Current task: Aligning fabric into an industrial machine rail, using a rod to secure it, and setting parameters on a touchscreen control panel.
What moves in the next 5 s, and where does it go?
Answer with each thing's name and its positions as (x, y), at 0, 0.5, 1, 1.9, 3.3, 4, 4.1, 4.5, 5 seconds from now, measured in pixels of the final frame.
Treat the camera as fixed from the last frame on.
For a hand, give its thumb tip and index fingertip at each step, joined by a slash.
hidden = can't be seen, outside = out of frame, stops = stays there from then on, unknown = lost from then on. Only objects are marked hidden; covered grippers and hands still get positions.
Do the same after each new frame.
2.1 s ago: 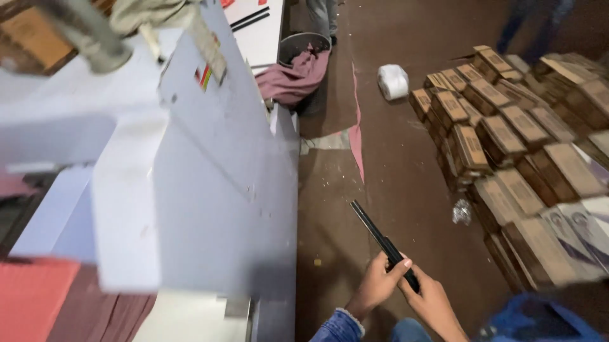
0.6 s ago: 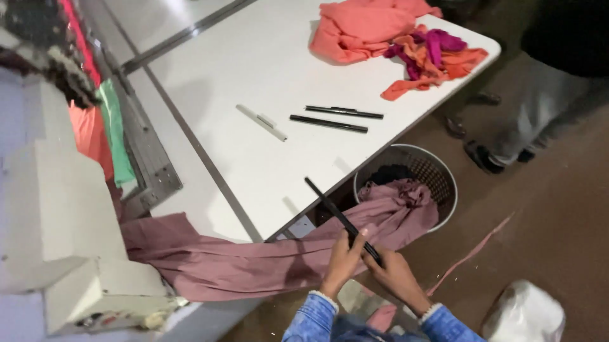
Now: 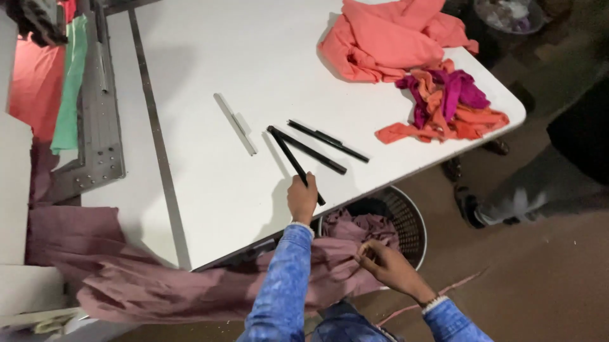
black clamp rod: (296, 165) (346, 126) (388, 103) outside hidden hidden hidden hidden hidden
left hand: (309, 173)/(308, 183) (343, 156)/(330, 155) (384, 139)/(355, 148) outside outside outside outside outside outside
right hand: (355, 255)/(359, 262) (412, 189)/(410, 194) (545, 113)/(541, 115) outside outside outside outside outside outside

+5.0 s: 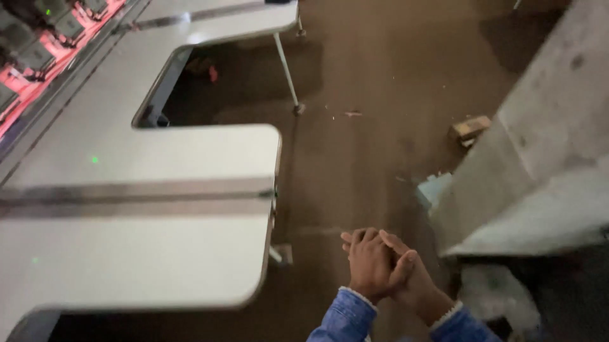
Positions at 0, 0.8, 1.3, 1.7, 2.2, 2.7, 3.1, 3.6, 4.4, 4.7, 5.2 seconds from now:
left hand: (414, 252)/(394, 253) (385, 123)/(374, 136) (379, 37)/(376, 50) outside outside outside outside outside outside outside outside
right hand: (381, 257)/(367, 233) (364, 118)/(344, 130) (370, 56)/(354, 61) (377, 38)/(359, 39) outside outside outside outside outside outside outside

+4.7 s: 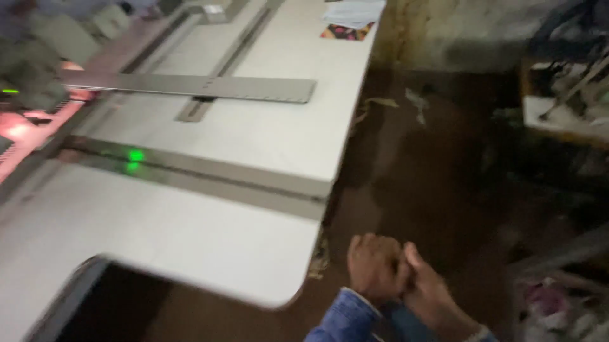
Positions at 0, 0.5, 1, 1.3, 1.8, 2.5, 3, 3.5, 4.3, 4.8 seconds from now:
left hand: (411, 254)/(396, 266) (395, 144)/(390, 160) (347, 84)/(349, 102) (327, 95)/(331, 102) (321, 53)/(314, 41) (320, 65)/(312, 57) (318, 67)/(311, 60) (317, 67)/(310, 61) (346, 69)/(337, 45) (359, 54)/(347, 55)
right hand: (413, 249)/(414, 269) (397, 161)/(382, 162) (372, 68)/(373, 75) outside outside outside stops

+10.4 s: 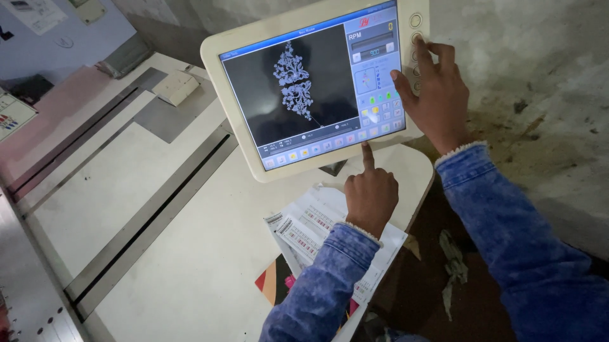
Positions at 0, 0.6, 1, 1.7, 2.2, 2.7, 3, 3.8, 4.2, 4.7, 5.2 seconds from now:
left hand: (387, 179)/(382, 195) (388, 179)/(384, 197) (388, 179)/(383, 194) (388, 176)/(383, 192) (385, 178)/(382, 192) (383, 178)/(381, 193) (385, 176)/(382, 182) (383, 176)/(380, 190) (381, 178)/(380, 193) (389, 178)/(381, 168) (251, 262)/(248, 257)
right hand: (395, 73)/(417, 39) (394, 75)/(418, 39) (395, 73)/(418, 38) (395, 73)/(418, 37) (393, 73)/(417, 37) (392, 73)/(413, 38) (395, 72)/(415, 36) (391, 75)/(413, 37) (391, 75)/(414, 38) (381, 86)/(395, 58) (245, 233)/(235, 223)

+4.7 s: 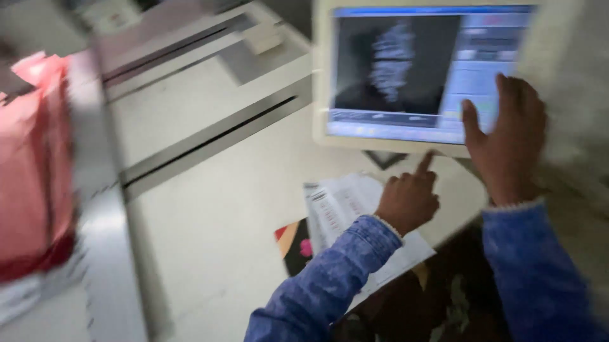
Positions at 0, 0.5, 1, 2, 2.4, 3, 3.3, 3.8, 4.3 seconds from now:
black clamp rod: (49, 195) (49, 195) (113, 188) (117, 192) (104, 192) (129, 184) (141, 198) (114, 205) (147, 199)
salmon-pink fabric with dark red border: (30, 171) (30, 171) (30, 171) outside outside (5, 237) (8, 246) outside outside
left hand: (431, 197)/(426, 184) (270, 221)/(268, 215) (176, 203)/(171, 205) (179, 187)/(183, 204) (165, 186)/(179, 193) (146, 137)/(148, 157) (141, 139)/(150, 149) (113, 144)/(128, 156) (142, 158)/(124, 163)
right hand: (465, 102)/(494, 78) (276, 191)/(271, 179) (172, 218)/(173, 207) (176, 210)/(191, 214) (168, 201)/(180, 211) (161, 150)/(172, 154) (150, 147)/(149, 152) (135, 152)/(126, 152) (135, 158)/(153, 155)

